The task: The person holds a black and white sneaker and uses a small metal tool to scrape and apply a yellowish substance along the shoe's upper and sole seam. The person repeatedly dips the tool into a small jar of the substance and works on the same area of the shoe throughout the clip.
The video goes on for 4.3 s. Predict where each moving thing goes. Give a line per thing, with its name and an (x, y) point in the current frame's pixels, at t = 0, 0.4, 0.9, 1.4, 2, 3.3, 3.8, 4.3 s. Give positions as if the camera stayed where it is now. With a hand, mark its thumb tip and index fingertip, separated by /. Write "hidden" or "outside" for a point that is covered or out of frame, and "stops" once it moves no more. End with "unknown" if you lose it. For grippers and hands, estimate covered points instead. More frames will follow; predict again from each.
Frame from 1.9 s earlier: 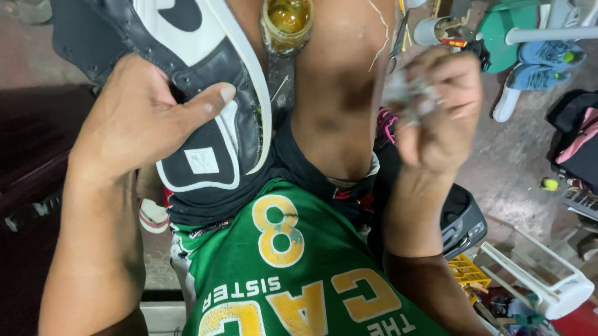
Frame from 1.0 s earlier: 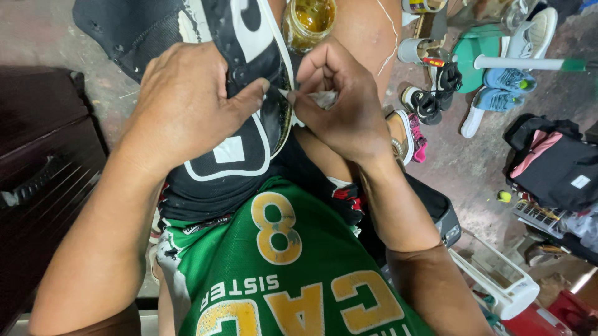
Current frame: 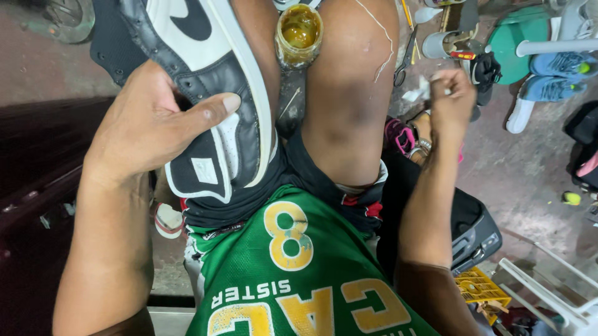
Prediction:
black and white sneaker: (201, 79) (181, 77) (205, 82) (205, 87) (209, 90) (188, 93) (199, 103) (210, 114)
crumpled white tissue: (419, 91) hidden hidden hidden hidden hidden (383, 116) (383, 116)
left hand: (232, 102)/(215, 103) (210, 106)/(219, 92) (247, 108)/(214, 136) (246, 110)/(200, 151) (247, 108)/(221, 131) (213, 146)/(205, 135) unknown
right hand: (433, 71)/(432, 72) (421, 76)/(416, 78) (249, 142)/(280, 92) (269, 120)/(274, 107) (303, 138)/(299, 93) (334, 127)/(334, 133) (395, 106)/(388, 111) (379, 97)/(379, 92)

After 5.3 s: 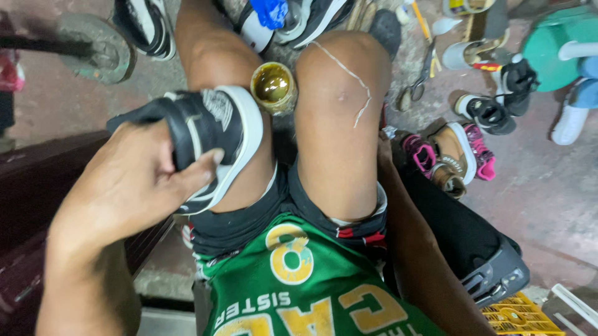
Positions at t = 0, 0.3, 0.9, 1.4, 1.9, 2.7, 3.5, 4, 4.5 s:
black and white sneaker: (201, 140) (195, 152) (184, 168) (179, 143) (184, 140) (188, 131) (175, 144) (181, 162) (181, 169)
flat dark metal applicator tool: hidden (392, 121) (431, 108) (407, 125) (361, 87) (274, 66) (375, 104) (268, 166) (212, 154)
left hand: (212, 165)/(188, 166) (219, 188)/(198, 177) (194, 178)/(207, 157) (208, 155)/(186, 149) (211, 158)/(191, 155) (216, 154)/(198, 147) (207, 140)/(183, 140) (212, 132)/(189, 122) (211, 135)/(186, 126)
right hand: (363, 124)/(359, 128) (396, 116)/(385, 113) (416, 114)/(421, 100) (416, 111)/(416, 114) (409, 99)/(416, 93) (276, 60)/(277, 51) (436, 109)/(406, 91) (268, 167)/(288, 140) (196, 173)/(211, 155)

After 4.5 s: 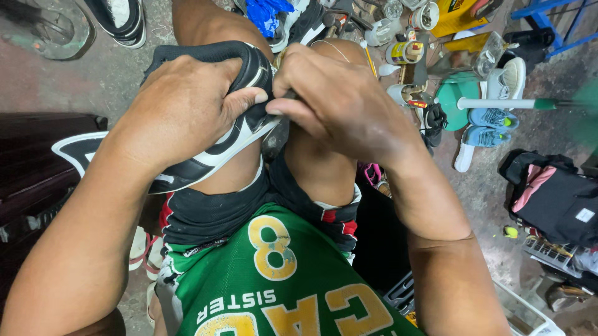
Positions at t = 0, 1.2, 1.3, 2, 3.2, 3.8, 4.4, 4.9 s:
black and white sneaker: (220, 126) (201, 118) (201, 119) (213, 105) (214, 115) (204, 128) (208, 128) (204, 120)
flat dark metal applicator tool: (288, 97) (278, 121) (285, 117) (339, 51) (385, 104) (286, 103) (298, 107) (282, 126)
left hand: (262, 93)/(230, 87) (251, 94)/(229, 90) (250, 96)/(229, 91) (242, 102)/(209, 106) (255, 90)/(234, 84) (256, 91)/(237, 85) (257, 88)/(239, 86) (259, 87)/(243, 83)
right hand: (268, 114)/(292, 95) (268, 123)/(275, 111) (273, 124)/(277, 112) (341, 60)/(348, 43) (432, 109)/(406, 87) (287, 94)/(290, 92) (286, 111)/(301, 95) (271, 121)/(284, 114)

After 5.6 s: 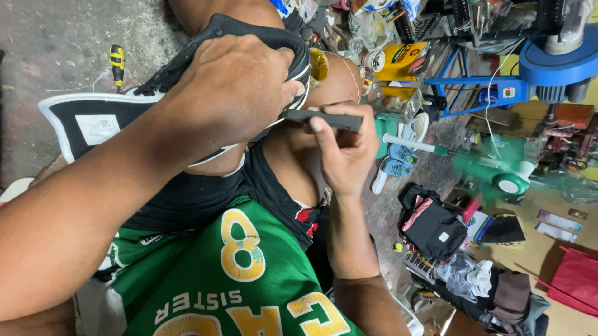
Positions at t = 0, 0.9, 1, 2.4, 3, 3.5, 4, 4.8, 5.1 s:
black and white sneaker: (220, 93) (186, 84) (185, 86) (191, 88) (203, 88) (207, 89) (203, 85) (208, 82) (188, 96)
flat dark metal applicator tool: (322, 119) (334, 59) (348, 60) (320, 101) (324, 109) (312, 129) (338, 114) (331, 59) (376, 59)
left hand: (298, 86)/(278, 74) (301, 92)/(286, 74) (298, 96)/(282, 83) (299, 85)/(280, 79) (297, 90)/(278, 78) (305, 91)/(286, 79) (301, 88)/(281, 79) (308, 91)/(291, 69) (304, 94)/(289, 80)
right hand: (319, 119)/(337, 111) (328, 57)/(334, 57) (351, 49)/(352, 52) (302, 102)/(317, 94) (321, 103)/(330, 98) (311, 124)/(322, 115) (342, 112)/(358, 105) (321, 63)/(325, 56) (400, 44)/(391, 44)

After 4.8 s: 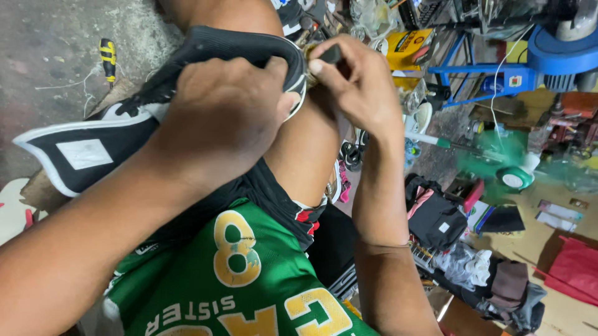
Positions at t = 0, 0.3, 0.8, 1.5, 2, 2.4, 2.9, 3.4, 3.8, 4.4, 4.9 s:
black and white sneaker: (187, 93) (168, 108) (168, 109) (176, 108) (177, 107) (210, 104) (235, 122) (224, 116) (195, 109) (193, 113) (223, 122)
flat dark metal applicator tool: (325, 59) (373, 60) (389, 122) (311, 120) (316, 116) (428, 128) (361, 111) (311, 108) (300, 119) (299, 157) (323, 150)
left hand: (298, 100)/(279, 76) (294, 103)/(278, 87) (295, 104)/(277, 92) (294, 99)/(276, 87) (294, 99)/(277, 86) (290, 95)/(267, 82) (288, 83)/(259, 76) (293, 89)/(268, 79) (301, 97)/(280, 84) (298, 98)/(275, 89) (276, 73)/(253, 57)
right hand: (314, 64)/(318, 55) (399, 44)/(390, 43) (426, 120)/(422, 108) (293, 117)/(309, 107) (301, 116)/(312, 107) (458, 140)/(468, 98) (351, 116)/(370, 105) (316, 118)/(316, 99) (307, 132)/(309, 115) (296, 138)/(295, 141) (327, 152)/(325, 146)

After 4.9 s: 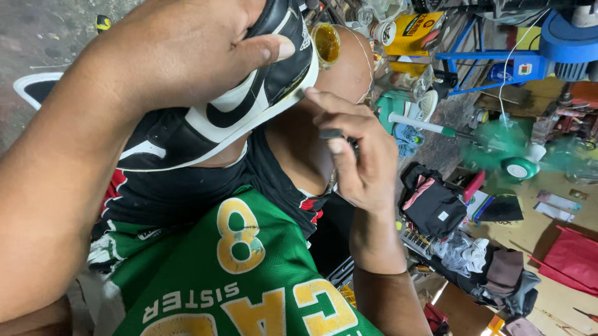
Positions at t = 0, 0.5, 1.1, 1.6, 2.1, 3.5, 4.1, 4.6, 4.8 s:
black and white sneaker: (224, 103) (221, 96) (223, 96) (223, 97) (244, 89) (193, 56) (173, 54) (189, 52) (195, 54)
flat dark metal applicator tool: (332, 134) (292, 138) (340, 153) (310, 136) (398, 136) (384, 84) (349, 46) (370, 54) (406, 82)
left hand: (282, 48)/(258, 31) (277, 38)/(235, 34) (281, 39)/(235, 34) (281, 43)/(232, 42) (272, 69)/(229, 55) (250, 113)/(237, 75) (219, 105)/(211, 79) (237, 114)/(226, 119) (232, 109)/(226, 111)
right hand: (336, 137)/(334, 131) (296, 137)/(297, 128) (353, 154)/(341, 135) (312, 134)/(308, 121) (431, 136)/(410, 124) (389, 89)/(402, 94) (352, 50)/(365, 48) (395, 49)/(393, 53) (436, 85)/(430, 81)

